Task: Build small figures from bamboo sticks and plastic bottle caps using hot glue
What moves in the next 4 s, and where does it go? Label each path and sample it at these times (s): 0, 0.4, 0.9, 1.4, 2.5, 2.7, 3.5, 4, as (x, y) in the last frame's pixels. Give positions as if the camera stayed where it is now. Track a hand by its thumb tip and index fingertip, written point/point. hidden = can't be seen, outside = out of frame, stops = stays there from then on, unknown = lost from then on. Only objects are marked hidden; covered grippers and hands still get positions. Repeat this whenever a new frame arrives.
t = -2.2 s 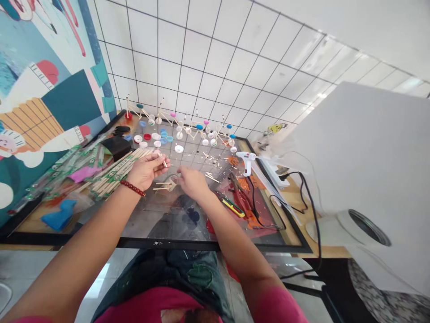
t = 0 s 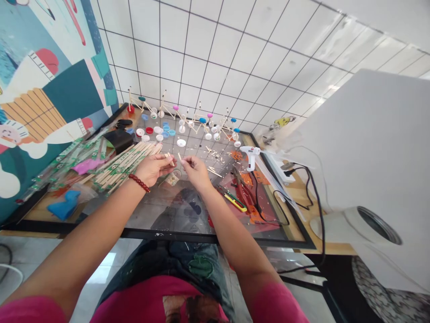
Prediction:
bundle of short bamboo sticks: (169, 158) (172, 161) (176, 162) (179, 171) (179, 166) (178, 169) (174, 162) (177, 161)
left hand: (177, 159)/(172, 159) (181, 159)/(174, 161) (182, 165)/(178, 165) (187, 174)/(182, 173) (186, 172)/(181, 169) (188, 175)/(182, 172) (180, 165)/(175, 164) (185, 165)/(181, 167)
right hand: (179, 160)/(179, 163) (170, 166)/(174, 163) (170, 171)/(175, 155) (173, 165)/(178, 167) (171, 167)/(173, 159) (171, 164)/(175, 165) (169, 178)/(173, 150) (179, 171)/(180, 149)

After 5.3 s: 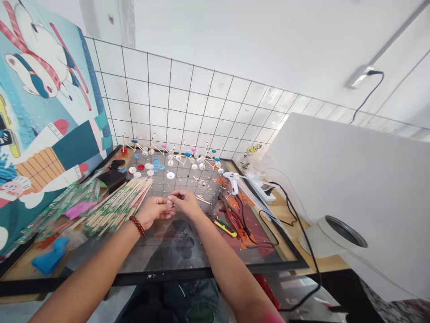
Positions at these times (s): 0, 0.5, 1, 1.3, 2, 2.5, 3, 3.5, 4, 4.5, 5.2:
bundle of short bamboo sticks: (170, 203) (171, 203) (170, 198) (167, 199) (166, 200) (170, 202) (165, 196) (166, 198) (165, 197) (161, 192) (168, 199)
short bamboo stick: (201, 197) (201, 197) (201, 197) (201, 197) (201, 197) (201, 197) (201, 197) (201, 197) (201, 197) (192, 194) (171, 199)
left hand: (181, 205)/(172, 206) (179, 206)/(172, 207) (175, 202)/(173, 202) (172, 202)/(170, 202) (173, 201)/(171, 204) (174, 204)/(174, 205) (172, 197)/(171, 199) (172, 198)/(171, 200) (169, 197)/(170, 198) (167, 192)/(167, 193) (173, 199)/(172, 200)
right hand: (164, 197)/(169, 198) (166, 196)/(172, 199) (169, 193)/(173, 196) (170, 190)/(174, 195) (171, 193)/(173, 196) (170, 195)/(170, 195) (164, 210)/(166, 183) (167, 206)/(167, 182) (167, 204)/(168, 183) (193, 196)/(190, 197) (168, 198)/(172, 200)

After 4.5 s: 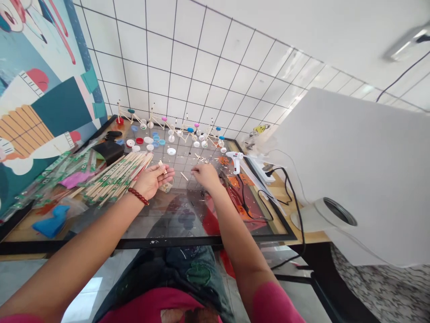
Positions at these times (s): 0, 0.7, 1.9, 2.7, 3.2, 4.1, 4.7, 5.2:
bundle of short bamboo sticks: (162, 167) (169, 174) (170, 173) (174, 182) (171, 174) (174, 183) (170, 175) (168, 173)
short bamboo stick: (194, 170) (173, 174) hidden hidden hidden hidden hidden hidden
left hand: (168, 167)/(167, 168) (174, 175)/(173, 175) (179, 175)/(173, 178) (183, 184)/(180, 184) (177, 178)/(175, 179) (183, 184)/(180, 185) (178, 178)/(176, 179) (178, 173)/(174, 176)
right hand: (193, 173)/(191, 173) (169, 173)/(173, 175) (171, 182)/(166, 160) (168, 173)/(168, 177) (171, 186)/(167, 161) (168, 176)/(171, 177) (164, 188)/(166, 164) (167, 185)/(169, 159)

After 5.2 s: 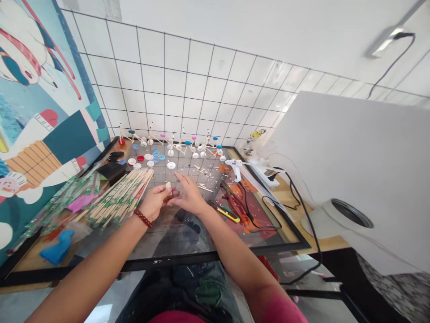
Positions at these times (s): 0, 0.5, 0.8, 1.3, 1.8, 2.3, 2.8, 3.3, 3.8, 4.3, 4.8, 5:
bundle of short bamboo sticks: (168, 188) (167, 184) (168, 187) (169, 187) (170, 188) (171, 190) (174, 194) stops
red-handled pliers: (230, 196) (230, 196) (228, 193) (226, 191) (210, 181) (191, 194) (188, 197) (189, 196) (189, 195) (190, 198) (188, 198) (187, 197)
left hand: (178, 187)/(174, 190) (176, 185)/(173, 186) (176, 187)/(174, 188) (177, 190)/(175, 190) (178, 189)/(175, 190) (178, 192)/(177, 192) (180, 196)/(178, 197) (182, 199)/(179, 201) (184, 197)/(180, 199) (183, 199)/(180, 201) (185, 200)/(176, 202) (182, 199)/(175, 202)
right hand: (168, 200)/(168, 174) (231, 183)/(230, 182) (232, 204)/(238, 202) (230, 191)/(234, 202) (208, 191)/(213, 196) (192, 206)/(192, 204) (191, 210)/(192, 208) unknown

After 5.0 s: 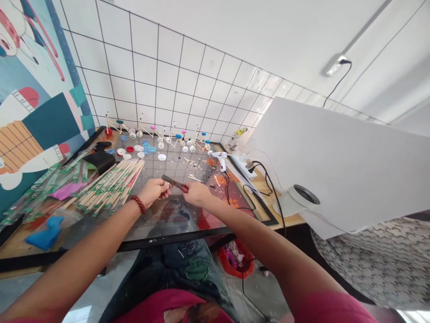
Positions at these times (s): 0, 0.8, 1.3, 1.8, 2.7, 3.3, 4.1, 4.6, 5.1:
bundle of short bamboo sticks: (166, 185) (162, 180) (157, 173) (161, 176) (172, 184) (173, 187) (173, 185) stops
red-handled pliers: (179, 185) (178, 173) (171, 184) (171, 188) hidden hidden hidden hidden hidden
left hand: (175, 187)/(168, 190) (166, 181)/(166, 180) (162, 172)/(162, 171) (166, 176)/(166, 175) (182, 180)/(178, 186) (182, 183)/(178, 188) (183, 181)/(179, 185) (182, 180)/(179, 183) (180, 180)/(175, 183)
right hand: (182, 192)/(184, 192) (184, 180)/(187, 174) (166, 193)/(179, 183) (164, 194)/(173, 176) (166, 194)/(164, 181) (165, 201)/(163, 181) (165, 197)/(163, 181) (166, 194)/(169, 165) (165, 195)/(163, 171)

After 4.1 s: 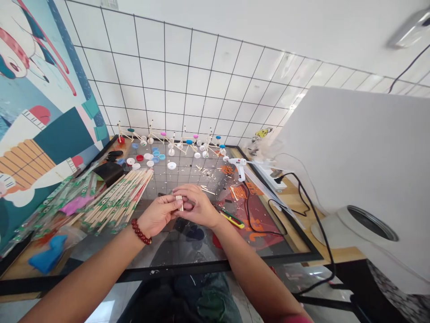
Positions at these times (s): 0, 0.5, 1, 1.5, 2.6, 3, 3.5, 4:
bundle of short bamboo sticks: (179, 202) (177, 198) (177, 199) (175, 196) (180, 198) (181, 197) (176, 193) (179, 199)
left hand: (189, 201)/(186, 203) (189, 198)/(186, 200) (186, 197)/(182, 200) (187, 196)/(183, 199) (174, 199)/(183, 200) (184, 199)/(184, 205) (186, 195)/(180, 201) (186, 203)/(180, 209)
right hand: (170, 214)/(168, 196) (172, 211)/(176, 178) (171, 211)/(169, 185) (172, 209)/(173, 185) (181, 197)/(180, 201) (178, 196)/(183, 202) (178, 197)/(179, 194) (181, 199)/(182, 202)

